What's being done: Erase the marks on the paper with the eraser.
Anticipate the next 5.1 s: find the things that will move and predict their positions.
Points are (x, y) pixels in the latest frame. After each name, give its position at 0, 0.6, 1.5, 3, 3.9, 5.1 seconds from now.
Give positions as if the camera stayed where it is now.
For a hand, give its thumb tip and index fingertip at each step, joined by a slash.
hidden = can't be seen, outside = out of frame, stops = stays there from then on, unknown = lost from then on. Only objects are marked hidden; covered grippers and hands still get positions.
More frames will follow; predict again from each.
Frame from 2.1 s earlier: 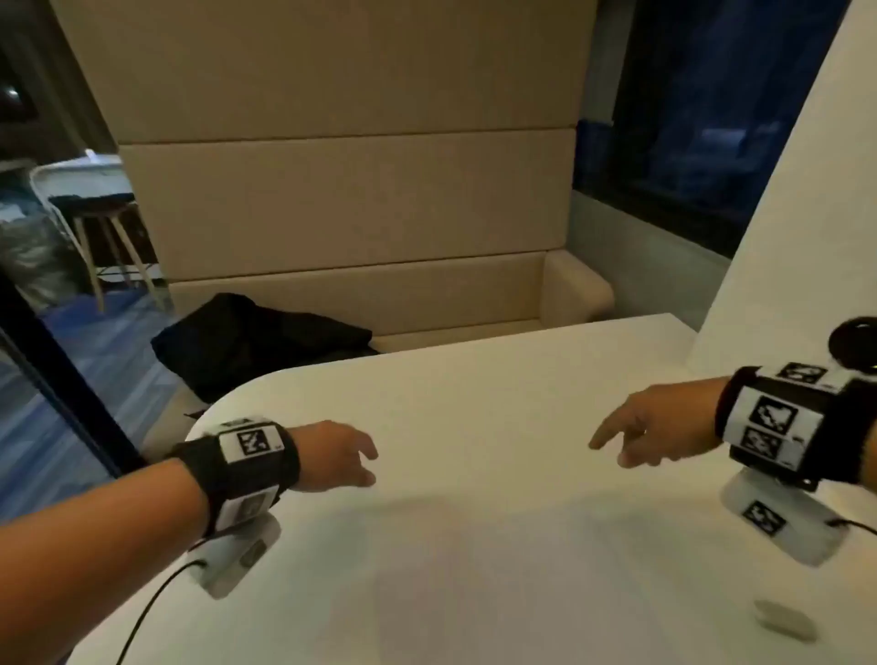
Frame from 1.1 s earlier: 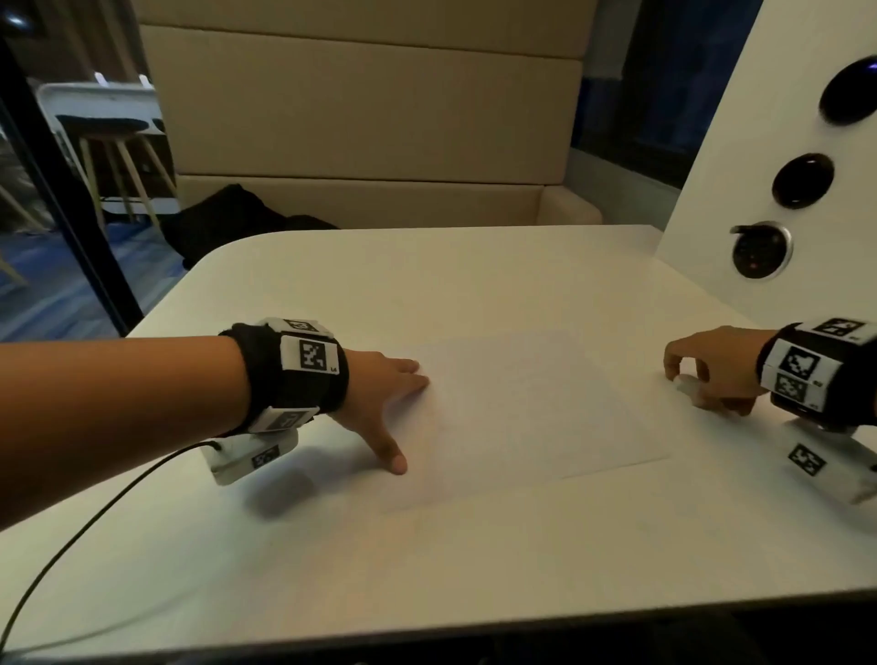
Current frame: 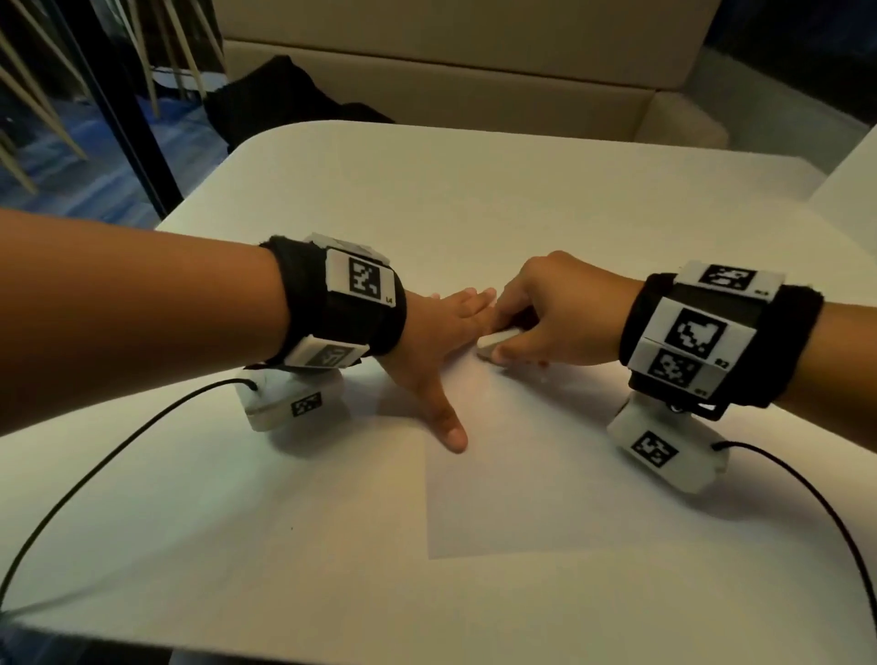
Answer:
white eraser: (497, 341) (494, 337) (506, 357) (473, 392) (480, 359) (500, 382)
left hand: (460, 443)/(508, 303) (462, 440)/(513, 307) (461, 441)/(496, 298) (465, 465)/(491, 336) (451, 463)/(490, 309) (450, 463)/(493, 308)
right hand: (479, 356)/(486, 353) (473, 348)/(487, 341) (487, 368)/(500, 364) (447, 401)/(455, 394) (457, 373)/(469, 368) (479, 399)/(487, 391)

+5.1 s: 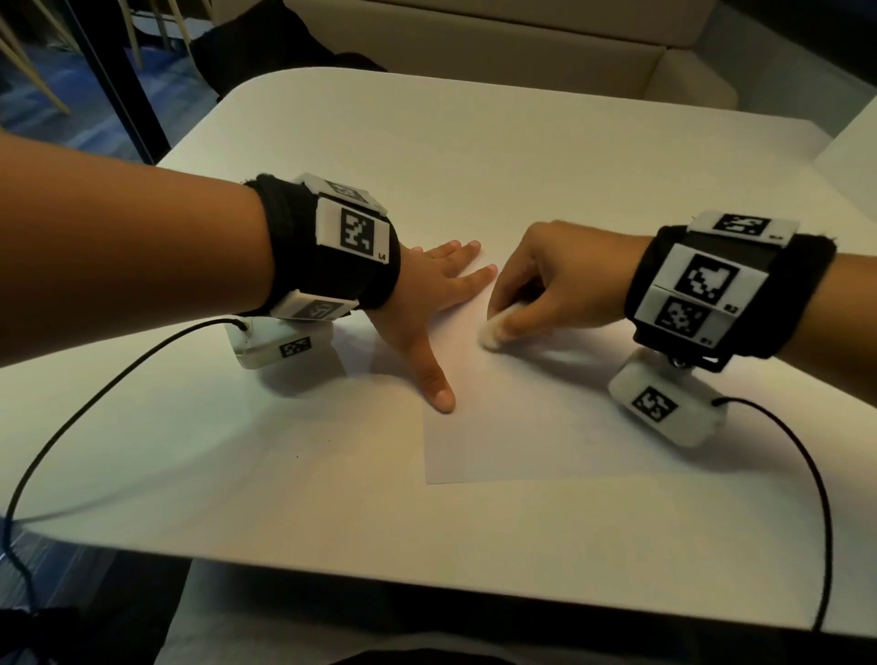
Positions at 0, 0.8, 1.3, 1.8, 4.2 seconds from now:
white eraser: (499, 328) (511, 359) (521, 315) (518, 380) (488, 316)
right hand: (478, 340)/(486, 335) (488, 370)/(495, 364) (497, 326)/(507, 324) (493, 390)/(504, 385) (466, 323)/(477, 317)

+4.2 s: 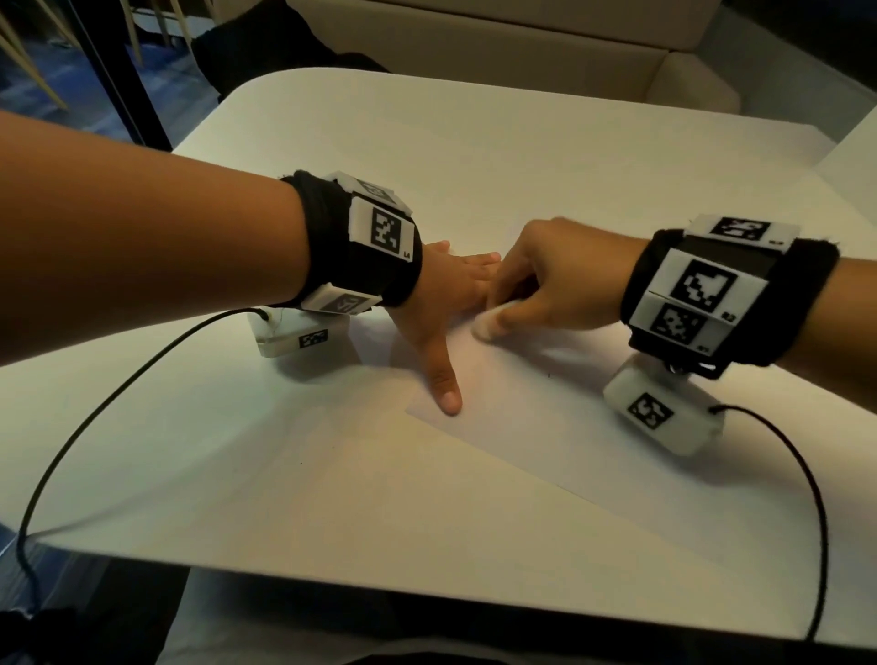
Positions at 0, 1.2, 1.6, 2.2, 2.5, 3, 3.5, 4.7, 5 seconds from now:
white eraser: (493, 321) (497, 365) (493, 327) (511, 355) (515, 367) (533, 332) (529, 366) (547, 360) (557, 341)
right hand: (471, 327)/(482, 322) (477, 370)/(489, 368) (471, 332)/(489, 330) (491, 357)/(508, 356) (494, 373)/(511, 373) (508, 340)/(524, 340) (508, 373)/(523, 372) (524, 371)/(535, 370) (535, 347)/(543, 347)

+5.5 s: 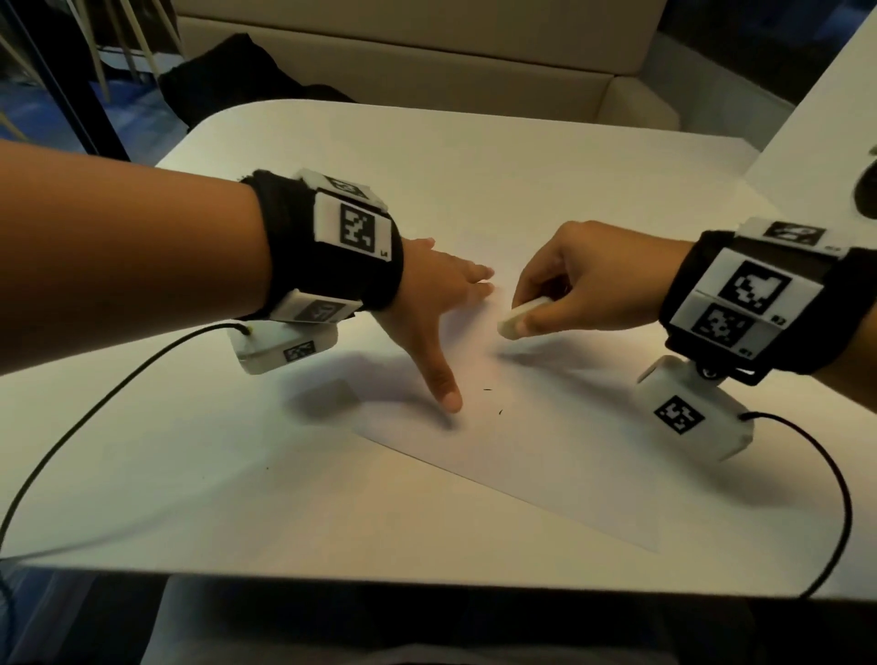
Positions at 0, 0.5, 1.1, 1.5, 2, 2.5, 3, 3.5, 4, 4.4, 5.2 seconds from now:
white eraser: (521, 318) (510, 337) (512, 363) (517, 341) (511, 358) (495, 339) (492, 366) (515, 338) (515, 387) (528, 378) (537, 341)
left hand: (464, 401)/(493, 279) (463, 416)/(506, 284) (460, 418)/(503, 284) (461, 418)/(502, 285) (461, 418)/(505, 286) (462, 422)/(513, 291) (462, 422)/(510, 294) (461, 418)/(503, 285) (456, 424)/(501, 287) (458, 423)/(500, 286) (490, 444)/(528, 300)
right hand: (498, 326)/(508, 322) (486, 344)/(502, 341) (489, 371)/(504, 370) (494, 352)/(508, 348) (486, 368)/(508, 368) (475, 348)/(493, 347) (471, 372)/(495, 374) (493, 349)/(512, 349) (492, 397)/(514, 395) (504, 386)/(526, 388) (515, 349)/(550, 354)

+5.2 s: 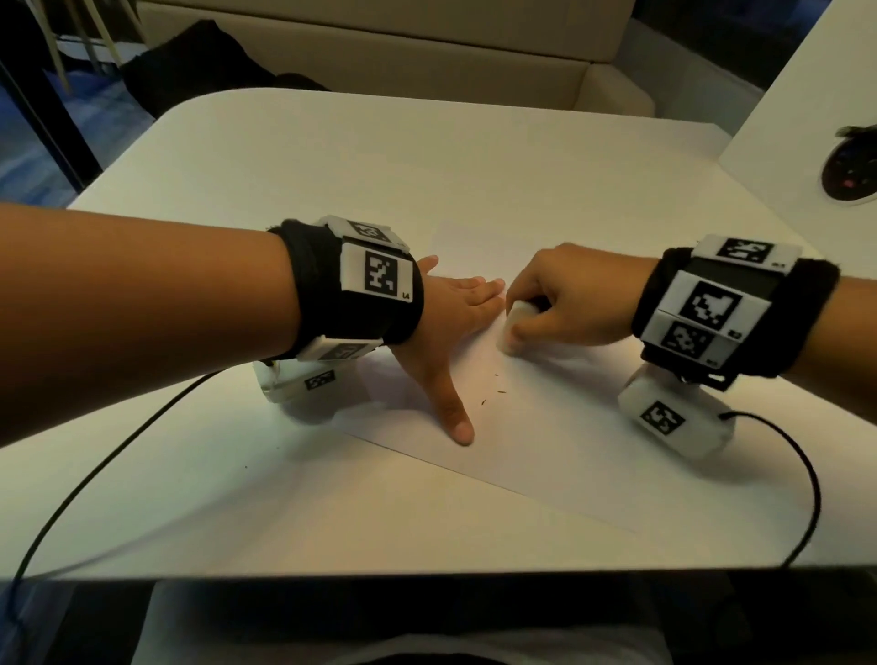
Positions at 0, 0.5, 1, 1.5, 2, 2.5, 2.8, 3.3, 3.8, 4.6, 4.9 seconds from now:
white eraser: (517, 326) (506, 359) (520, 322) (517, 362) (531, 329) (525, 363) (508, 313) (500, 354) (505, 356) (521, 360) (527, 347)
right hand: (495, 335)/(530, 338) (490, 369)/(508, 389) (498, 333)/(533, 334) (502, 381)/(540, 371) (511, 342)/(546, 341) (502, 379)/(518, 376) (491, 315)/(506, 311) (478, 356)/(509, 357) (484, 359)/(512, 358) (497, 361)/(520, 366) (504, 350)/(525, 355)

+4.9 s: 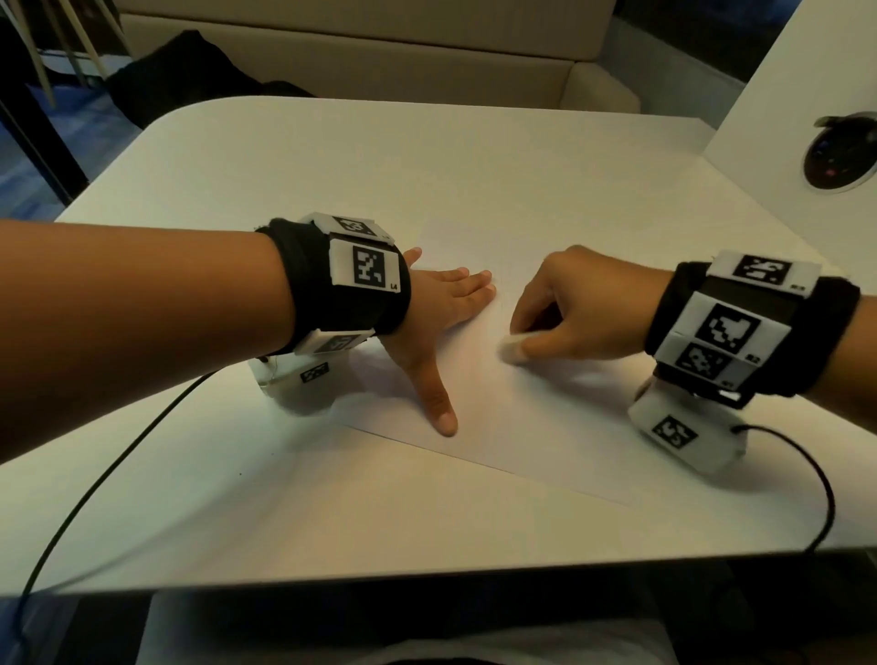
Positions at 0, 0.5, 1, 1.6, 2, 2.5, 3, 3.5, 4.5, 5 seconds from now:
white eraser: (518, 346) (522, 364) (526, 326) (512, 345) (520, 335) (520, 369) (525, 337) (514, 384) (519, 391) (519, 338)
left hand: (454, 424)/(491, 278) (444, 425)/(491, 280) (479, 433)/(513, 284) (475, 436)/(511, 289) (475, 437)/(510, 287) (474, 437)/(509, 287) (472, 434)/(510, 289) (472, 438)/(509, 290) (467, 437)/(508, 289) (454, 430)/(515, 293)
right hand: (495, 349)/(516, 353) (498, 365)/(512, 364) (502, 325)/(523, 326) (489, 352)/(505, 351) (499, 344)/(515, 341) (497, 374)/(513, 374) (502, 347)/(519, 345) (489, 389)/(509, 388) (493, 395)/(512, 397) (502, 347)/(507, 348)

